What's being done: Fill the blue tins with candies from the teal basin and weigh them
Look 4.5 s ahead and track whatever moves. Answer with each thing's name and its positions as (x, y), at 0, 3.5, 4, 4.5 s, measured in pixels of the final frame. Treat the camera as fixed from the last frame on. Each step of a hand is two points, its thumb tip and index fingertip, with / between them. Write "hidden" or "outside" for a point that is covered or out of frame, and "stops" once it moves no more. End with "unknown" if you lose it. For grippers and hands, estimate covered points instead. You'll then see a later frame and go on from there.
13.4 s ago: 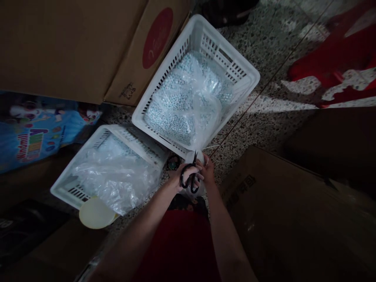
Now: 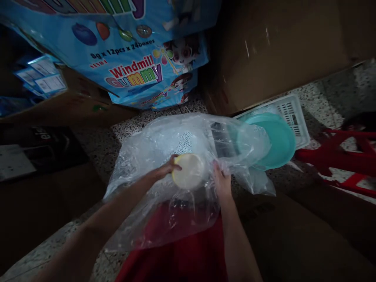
yellow bowl: (188, 171) (174, 149) (163, 157) (202, 164)
teal basin: (266, 141) hidden (249, 162) (216, 168)
clear plastic candy bag: (179, 168) (171, 147) stops
left hand: (178, 168)/(177, 157) (169, 156)/(169, 150) (158, 166)/(158, 155) (198, 175)/(192, 153)

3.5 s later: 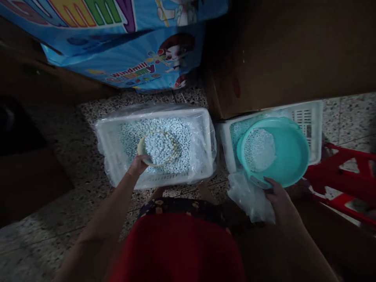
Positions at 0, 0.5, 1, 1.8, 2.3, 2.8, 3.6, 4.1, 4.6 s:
yellow bowl: (159, 148) (138, 162) (193, 183) (187, 136) (168, 159) (146, 157) (199, 194) (171, 166) (154, 149)
teal basin: hidden (253, 181) (210, 182) (215, 184) (217, 186) (215, 183) (211, 181) (199, 170) (217, 179)
left hand: (150, 157)/(152, 148) (127, 176)/(133, 158) (184, 200)/(180, 166) (174, 149)/(183, 135) (163, 161)/(163, 147) (133, 167)/(141, 149) (179, 202)/(186, 196) unknown

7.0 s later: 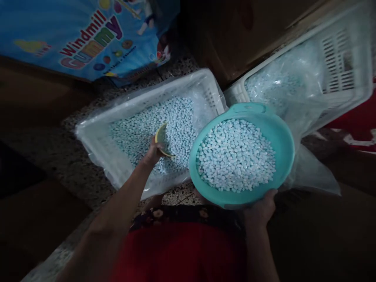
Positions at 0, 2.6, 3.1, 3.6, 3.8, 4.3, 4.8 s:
yellow bowl: (166, 142) (173, 141) (151, 151) (189, 165) (204, 164) (227, 157) (224, 159)
teal basin: (241, 155) (240, 155) (235, 157) (230, 156) (228, 156) (228, 155) (224, 153)
left hand: (165, 146)/(163, 135) (168, 148)/(168, 137) (138, 164)/(143, 147) (181, 195)/(158, 145) (212, 185)/(184, 138) (236, 184)/(223, 139) (230, 187)/(227, 141)
right hand: (274, 189)/(261, 185) (267, 191)/(255, 184) (268, 189)/(252, 184) unknown

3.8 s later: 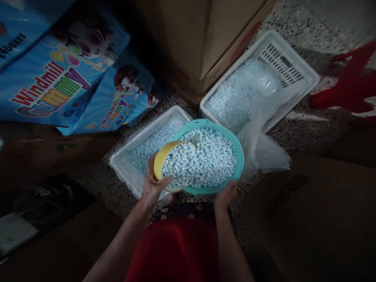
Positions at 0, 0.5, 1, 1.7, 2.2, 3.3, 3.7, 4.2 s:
yellow bowl: (175, 165) (188, 158) (183, 159) (182, 162) (177, 160) (155, 155) (154, 159) (154, 159)
teal basin: (206, 157) (206, 157) (204, 156) (206, 156) (206, 156) (206, 156) (203, 156) (196, 175)
left hand: (172, 175)/(157, 153) (189, 173)/(177, 148) (185, 175)/(171, 150) (184, 175)/(170, 150) (180, 178)/(158, 152) (154, 144)/(146, 136) (202, 123)/(199, 125) (177, 141)/(175, 146)
right hand: (233, 180)/(227, 177) (233, 179)/(227, 175) (235, 178)/(229, 173) (235, 177)/(229, 172) (236, 177)/(231, 172) (235, 177)/(229, 173) (225, 180)/(223, 177) (231, 197)/(225, 200)

